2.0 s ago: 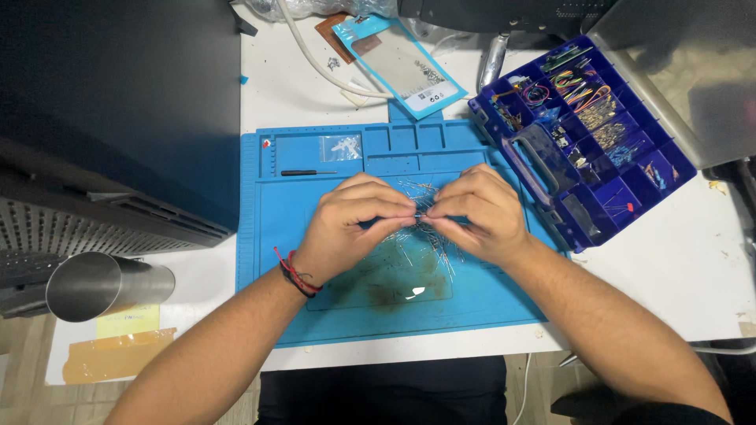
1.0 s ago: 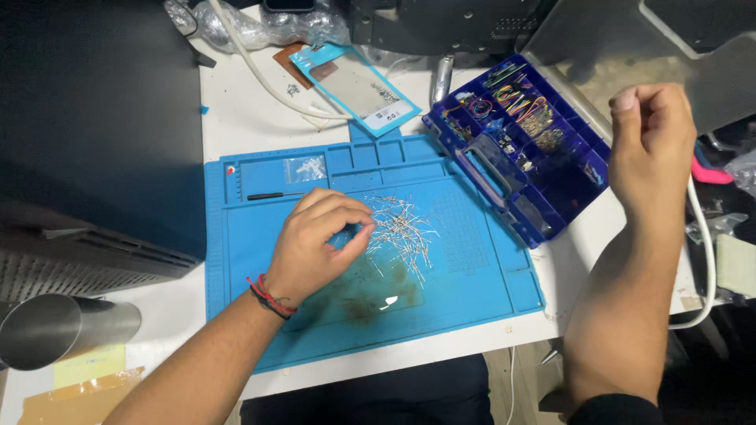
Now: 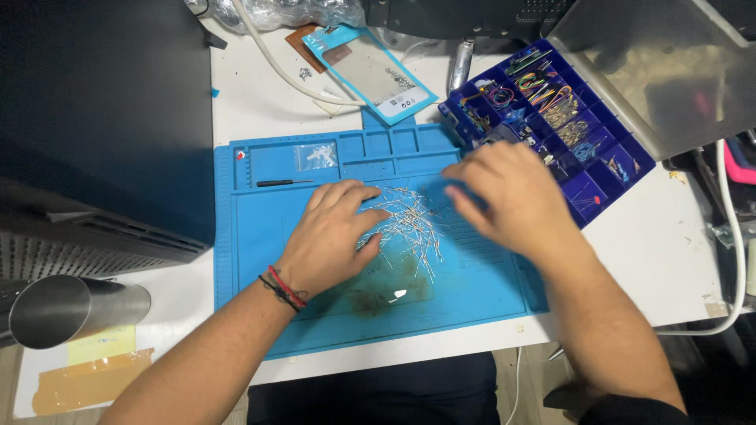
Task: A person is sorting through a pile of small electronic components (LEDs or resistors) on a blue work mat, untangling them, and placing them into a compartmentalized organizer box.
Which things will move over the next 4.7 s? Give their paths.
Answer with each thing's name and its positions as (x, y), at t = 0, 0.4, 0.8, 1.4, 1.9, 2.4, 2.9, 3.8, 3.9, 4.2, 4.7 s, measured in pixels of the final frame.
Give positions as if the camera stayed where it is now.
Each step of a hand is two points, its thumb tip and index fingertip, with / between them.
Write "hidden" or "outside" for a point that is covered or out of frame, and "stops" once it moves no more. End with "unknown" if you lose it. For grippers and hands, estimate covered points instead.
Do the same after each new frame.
left hand: (375, 236)/(384, 217) (368, 230)/(379, 211) (362, 226)/(373, 220) (375, 232)/(375, 226) (358, 222)/(370, 218) (380, 227)/(379, 226) stops
right hand: (450, 190)/(446, 175) (398, 234)/(398, 224) (395, 232)/(398, 227) (393, 225)/(402, 220) (392, 229)/(401, 226) (390, 227)/(394, 224) (398, 218)/(399, 215) stops

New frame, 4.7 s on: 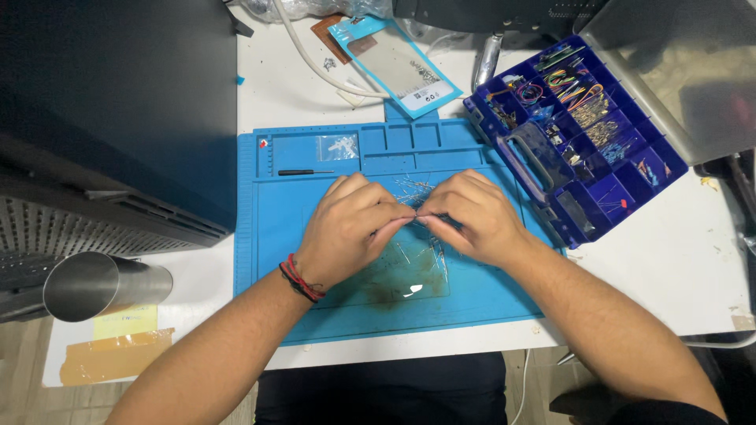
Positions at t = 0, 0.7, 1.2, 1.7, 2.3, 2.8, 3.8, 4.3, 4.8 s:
left hand: (407, 218)/(409, 217) (407, 218)/(408, 215) (408, 218)/(409, 214) (413, 226)/(411, 221) (415, 228)/(411, 221) (413, 225)/(409, 223) (390, 222)/(398, 205) (379, 221)/(385, 215) (396, 226)/(393, 208)
right hand: (420, 216)/(421, 213) (420, 214)/(419, 210) (426, 209)/(426, 210) (421, 224)/(426, 222) (427, 219)/(427, 223) (656, 125)/(648, 133) (616, 112)/(612, 108) (424, 206)/(416, 201) (415, 212)/(420, 210)

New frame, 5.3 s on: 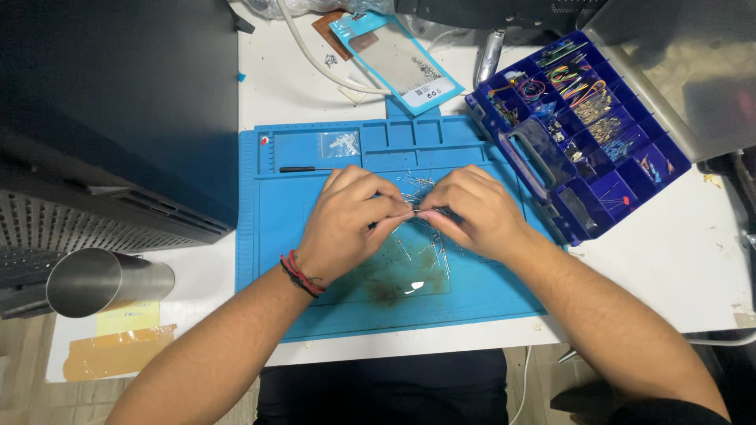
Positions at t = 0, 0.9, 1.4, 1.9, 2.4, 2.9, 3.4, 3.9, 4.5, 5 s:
left hand: (406, 213)/(405, 216) (413, 221)/(417, 218) (413, 219)/(420, 217) (415, 219)/(420, 217) (414, 216)/(417, 212) (411, 208)/(410, 207) (411, 209)/(412, 208) (396, 220)/(400, 198) (393, 220)/(390, 217) (395, 209)/(391, 211)
right hand: (420, 210)/(423, 206) (423, 217)/(430, 217) (422, 219)/(429, 212) (423, 216)/(424, 215) (435, 207)/(428, 210) (684, 103)/(681, 112) (644, 119)/(652, 147) (480, 166)/(488, 153) (410, 218)/(420, 216) (414, 210)/(416, 205)

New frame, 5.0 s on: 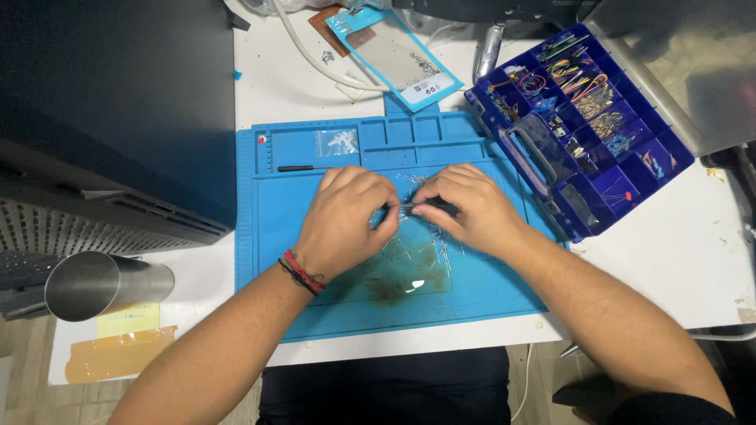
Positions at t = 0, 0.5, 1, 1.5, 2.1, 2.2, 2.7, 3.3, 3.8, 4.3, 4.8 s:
small resistor with wire leads: (408, 205) (411, 203) (404, 194) (415, 208) (413, 211) (414, 212) (417, 208) (414, 211) (416, 209) (530, 159) (626, 117)
left hand: (395, 207)/(391, 210) (401, 209)/(404, 199) (395, 195)/(397, 189) (411, 211)/(409, 207) (409, 214)/(403, 214) (410, 218)/(402, 218) (406, 211)/(406, 207) (406, 213)/(406, 208) (404, 209)/(399, 213) (398, 204)/(399, 209) (406, 207)/(403, 209)
right hand: (414, 208)/(416, 203) (416, 204)/(416, 200) (423, 202)/(422, 181) (421, 206)/(419, 204) (416, 209)/(414, 206) (417, 209)/(413, 207) (423, 204)/(421, 203) (420, 208)/(419, 206) (424, 207)/(425, 205) (546, 120)/(549, 122) (650, 111)/(636, 109)

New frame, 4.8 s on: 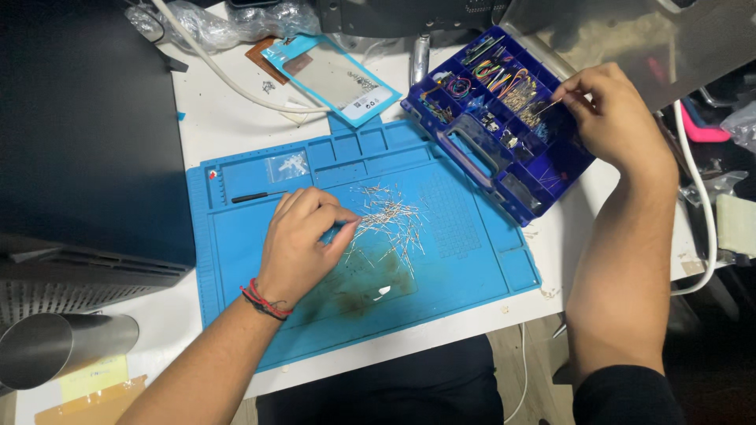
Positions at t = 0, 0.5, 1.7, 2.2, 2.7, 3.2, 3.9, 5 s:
left hand: (356, 220)/(353, 222) (301, 223)/(324, 200) (334, 226)/(324, 230) (357, 233)/(350, 233) (358, 232)/(353, 229) (354, 229)/(348, 226) (357, 230)/(355, 228) (347, 232)/(343, 228)
right hand: (567, 97)/(555, 97) (531, 86)/(563, 93) (370, 216)/(364, 209) (366, 229)/(367, 226) (369, 225)/(370, 223) (396, 193)/(393, 193) (563, 82)/(551, 58) (370, 232)/(378, 224)

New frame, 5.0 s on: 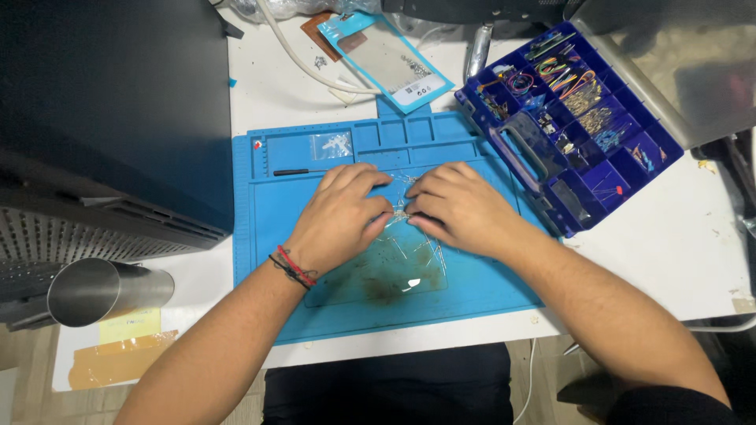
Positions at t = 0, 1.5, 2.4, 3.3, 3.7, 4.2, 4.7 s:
small resistor with wire leads: hidden (407, 210) (407, 211) (411, 204) (408, 207) (608, 87) hidden
left hand: (387, 216)/(382, 212) (402, 213)/(400, 207) (401, 214)/(389, 215) (397, 210)/(395, 204) (397, 209)/(398, 205) (400, 207)/(396, 207) (396, 199)/(395, 199)
right hand: (410, 219)/(418, 212) (412, 205)/(411, 205) (413, 206)/(415, 206) (420, 199)/(421, 199) (418, 204)/(415, 203) (624, 87)/(622, 86) (611, 78)/(623, 56)

